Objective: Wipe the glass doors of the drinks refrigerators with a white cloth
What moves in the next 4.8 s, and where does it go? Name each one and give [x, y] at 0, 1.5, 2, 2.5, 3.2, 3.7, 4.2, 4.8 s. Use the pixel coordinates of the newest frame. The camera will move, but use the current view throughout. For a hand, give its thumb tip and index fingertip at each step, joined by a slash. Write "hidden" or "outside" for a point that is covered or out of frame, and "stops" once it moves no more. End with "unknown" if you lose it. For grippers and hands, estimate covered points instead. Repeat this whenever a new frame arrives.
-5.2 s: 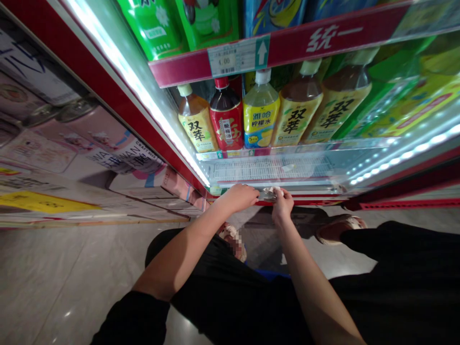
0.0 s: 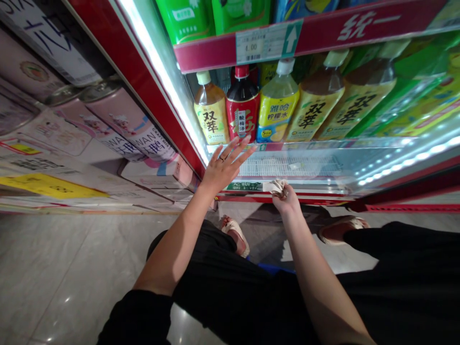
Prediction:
white cloth: hidden [281, 182] [277, 183] stops
left hand: [233, 164]/[254, 148] [241, 168]/[266, 152] stops

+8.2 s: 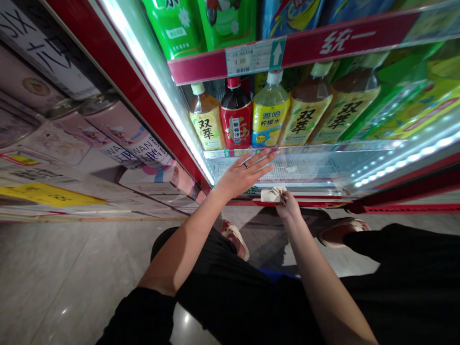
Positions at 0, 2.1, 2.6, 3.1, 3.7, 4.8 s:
white cloth: [273, 195] hidden hidden hidden [348, 181] [366, 116]
left hand: [251, 175]/[274, 164] [268, 178]/[299, 172] [284, 177]/[319, 175] [284, 176]/[318, 174] [285, 174]/[316, 172] [254, 158]/[277, 139]

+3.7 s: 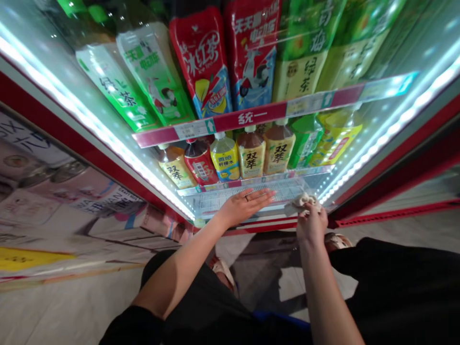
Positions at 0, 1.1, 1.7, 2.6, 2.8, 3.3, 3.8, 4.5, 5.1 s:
white cloth: [305, 203] [277, 163] [246, 166] [227, 169] [233, 173] [240, 158] [245, 126] hidden hidden
left hand: [249, 204]/[272, 200] [215, 196]/[227, 181] [212, 194]/[223, 178] [201, 193]/[207, 176] [196, 193]/[203, 175] [203, 188]/[195, 173] [195, 170]/[180, 147] unknown
right hand: [304, 201]/[311, 200] [258, 178]/[269, 155] [247, 183]/[235, 165] [232, 186]/[212, 170] [233, 187]/[218, 171] [236, 172]/[226, 151] [247, 145]/[226, 115] unknown

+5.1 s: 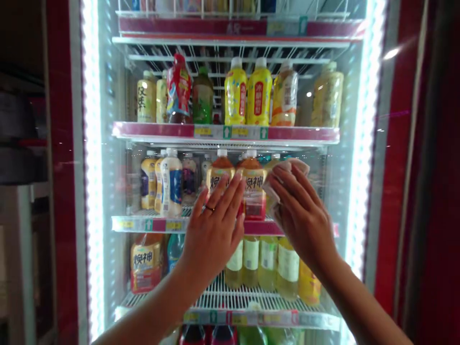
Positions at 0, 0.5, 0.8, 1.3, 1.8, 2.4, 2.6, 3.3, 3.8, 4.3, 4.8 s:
white cloth: [282, 182] [319, 119] [345, 125] outside outside outside outside outside outside outside outside
left hand: [238, 215]/[249, 180] [291, 140]/[314, 81] [311, 144]/[325, 94] [394, 138]/[437, 80] outside outside outside outside outside outside outside
right hand: [274, 206]/[265, 183] [318, 145]/[307, 110] [345, 146]/[329, 126] outside outside outside outside outside outside outside outside

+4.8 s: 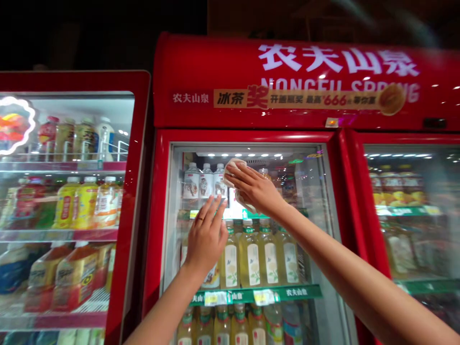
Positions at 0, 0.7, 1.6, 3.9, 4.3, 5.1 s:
white cloth: [234, 174] [363, 174] [382, 148] hidden hidden hidden
red-framed glass refrigerator door: [420, 254] [420, 254] [420, 254] hidden hidden outside
right hand: [241, 188]/[221, 175] [367, 170]/[350, 161] [373, 164]/[358, 147] unknown

